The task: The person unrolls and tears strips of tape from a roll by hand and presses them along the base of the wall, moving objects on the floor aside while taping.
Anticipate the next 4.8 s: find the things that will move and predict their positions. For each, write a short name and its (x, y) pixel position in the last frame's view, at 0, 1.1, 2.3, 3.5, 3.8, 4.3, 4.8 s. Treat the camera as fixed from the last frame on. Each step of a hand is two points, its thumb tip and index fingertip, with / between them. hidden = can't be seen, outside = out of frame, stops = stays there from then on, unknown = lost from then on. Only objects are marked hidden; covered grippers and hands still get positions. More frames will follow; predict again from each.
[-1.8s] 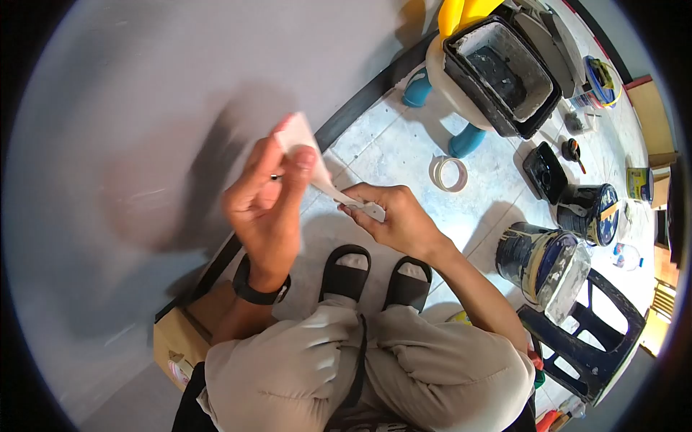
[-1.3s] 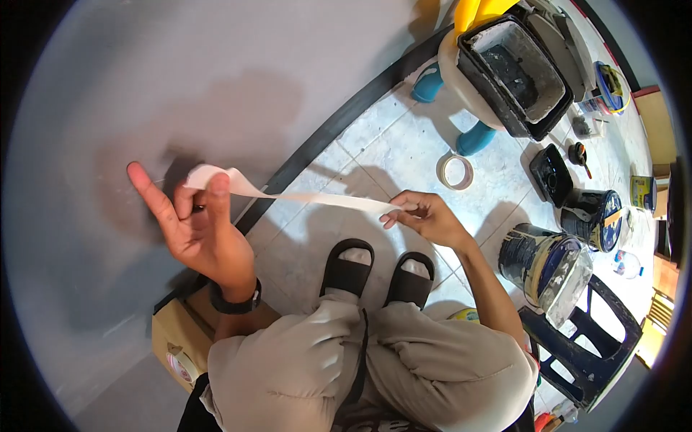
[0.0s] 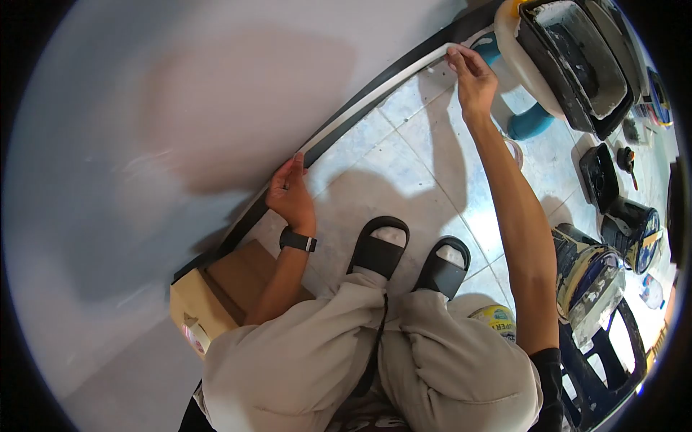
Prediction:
masking tape strip: (370, 95) (362, 92) (363, 88) (364, 86) (361, 85) (360, 85) (366, 79)
right hand: (452, 50)/(451, 47) (441, 41)/(440, 39) (439, 38)/(439, 37) (445, 42)/(442, 40) (441, 39)/(440, 38) (442, 57)/(471, 46) (359, 122)/(380, 84)

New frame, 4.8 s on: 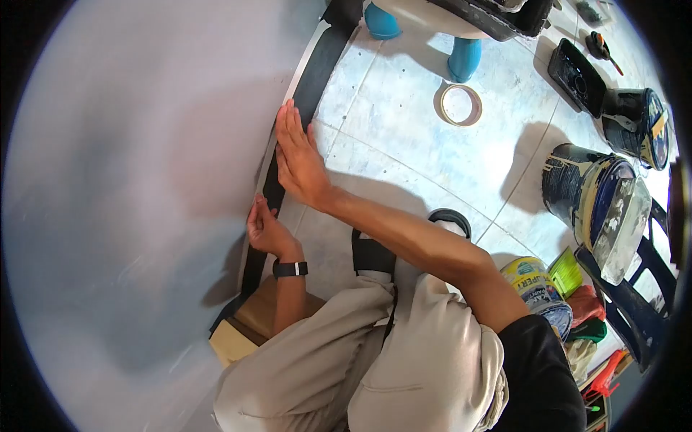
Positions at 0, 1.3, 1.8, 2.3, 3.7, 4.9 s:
roll of masking tape: (460, 105) (460, 105) (460, 105) (460, 105) hidden (521, 118)
child's stool with yellow ears and blue legs: (432, 19) (432, 19) (432, 19) (432, 19) (342, 130) (269, 241)
paint-stained black square tub: (497, 13) (497, 13) (497, 13) (497, 13) (399, 102) (250, 274)
left hand: (259, 197)/(259, 200) (261, 225)/(264, 222) (267, 206)/(259, 198) (279, 201)/(270, 191) (289, 152)/(311, 125) (220, 322)/(233, 306)
right hand: (285, 149)/(284, 107) (276, 217)/(268, 216) (323, 46)/(312, 59) (328, 75)/(317, 49) (494, 131)/(515, 98) (505, 122)/(522, 110)

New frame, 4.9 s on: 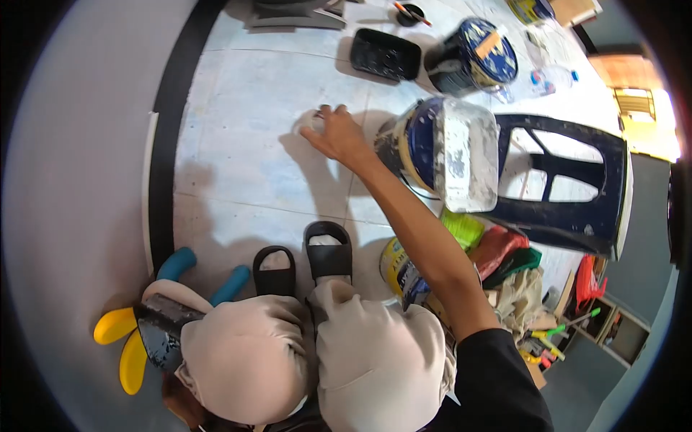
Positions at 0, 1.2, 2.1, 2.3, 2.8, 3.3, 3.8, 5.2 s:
roll of masking tape: (320, 121) hidden (345, 68) (426, 58) (460, 82) (447, 242) (357, 384) (459, 311)
child's stool with yellow ears and blue legs: (171, 300) (173, 324) stops
paint-stained black square tub: (164, 329) (182, 340) stops
blue paint bucket with drips: (413, 146) (413, 146) (413, 146) (413, 146) (419, 153) (369, 284) (312, 349) (285, 341)
paint-stained white plastic tray: (468, 154) (468, 154) (468, 154) (468, 154) (451, 166) (383, 352) (300, 396) (269, 387)
blue paint bucket with yellow label: (405, 272) (405, 272) (405, 272) (405, 272) (405, 272) (405, 272) (405, 272) (405, 300)
orange can with silver lid: hidden (466, 323) (466, 323) (466, 323) (466, 323) (466, 323) (466, 323) (425, 347)

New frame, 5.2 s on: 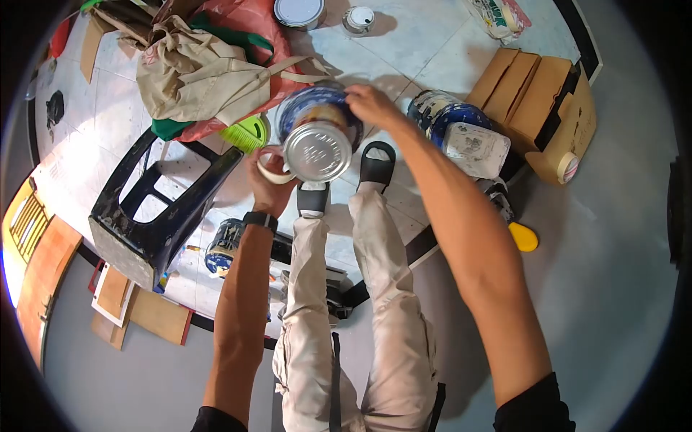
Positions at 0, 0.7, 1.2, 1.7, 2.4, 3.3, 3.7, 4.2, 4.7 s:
roll of masking tape: (275, 165) (366, 104) (406, 245) (402, 299) (402, 332) (360, 328) (355, 332) (358, 329) (369, 326)
blue paint bucket with yellow label: (314, 113) (413, 66) stops
orange can with silver lid: (318, 146) (438, 66) stops
bulky gray plastic appliance: (324, 286) (324, 286) (324, 286) (324, 286) (324, 286) (324, 286) (312, 301) (302, 314) (298, 324)
left hand: (253, 149)/(286, 145) (351, 75)/(375, 90) (421, 240)/(416, 223) (409, 302)/(407, 291) (405, 332)/(407, 327) (356, 330)/(360, 326) (351, 335)/(356, 328) (354, 332)/(358, 325) (367, 327)/(368, 321)
right hand: (348, 95)/(343, 94) (466, 31)/(463, 24) (420, 276)/(436, 262) (390, 308)/(395, 303) (390, 334)/(397, 335) (341, 286)/(343, 288) (332, 281)/(339, 286) (324, 290)/(329, 294) (317, 296)/(321, 299)

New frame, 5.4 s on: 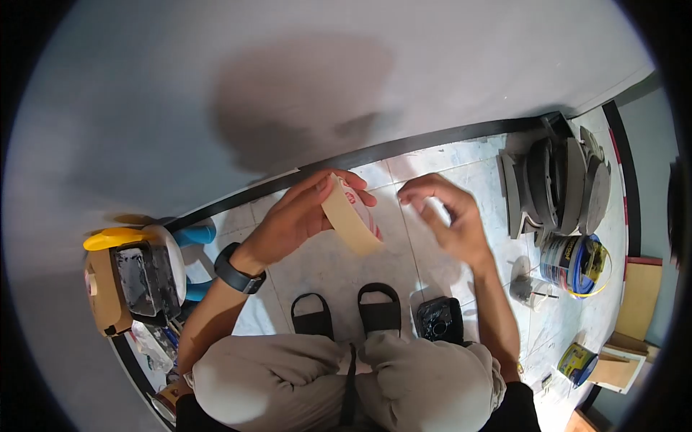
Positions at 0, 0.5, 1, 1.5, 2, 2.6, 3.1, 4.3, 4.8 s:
masking tape strip: hidden hidden (291, 257) (307, 244) (328, 297) (354, 270) (377, 241) hidden (357, 229)
roll of masking tape: (351, 215) (347, 241) (344, 255) (450, 231) (511, 241) (484, 282) (440, 242) hidden (418, 204)
left hand: (333, 182)/(365, 183) (320, 240)/(322, 227) (270, 250)/(268, 248) (204, 241)/(210, 241) (278, 244)/(273, 216) (400, 284)/(427, 211) (374, 246)/(380, 225) (401, 212)/(403, 194) (382, 213)/(382, 211)
right hand: (414, 211)/(406, 196) (351, 277)/(350, 261) (344, 275)/(353, 268) (444, 239)/(447, 236) (504, 298)/(496, 262) (429, 359)/(430, 310) (421, 272)/(440, 252) (449, 240)/(453, 229) (414, 214)/(413, 209)

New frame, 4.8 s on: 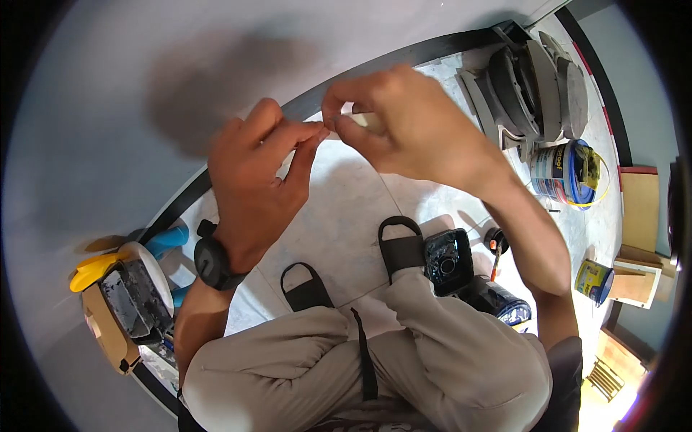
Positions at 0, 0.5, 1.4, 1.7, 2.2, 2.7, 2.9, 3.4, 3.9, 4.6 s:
masking tape strip: (288, 164) (279, 174) (183, 194) (256, 172) (312, 130) (314, 98) (314, 94) stops
roll of masking tape: (357, 119) (408, 132) (419, 146) stops
left hand: (313, 139)/(310, 134) (268, 137)/(263, 87) (96, 188)/(79, 179) (167, 192)/(162, 182) (236, 169)/(230, 164) (240, 142)/(236, 143) stops
right hand: (349, 127)/(350, 124) (395, 146)/(388, 122) (312, 221)/(303, 217) (373, 162)/(364, 153) (406, 98)/(402, 93) (406, 63)/(407, 62) (403, 59)/(404, 57) stops

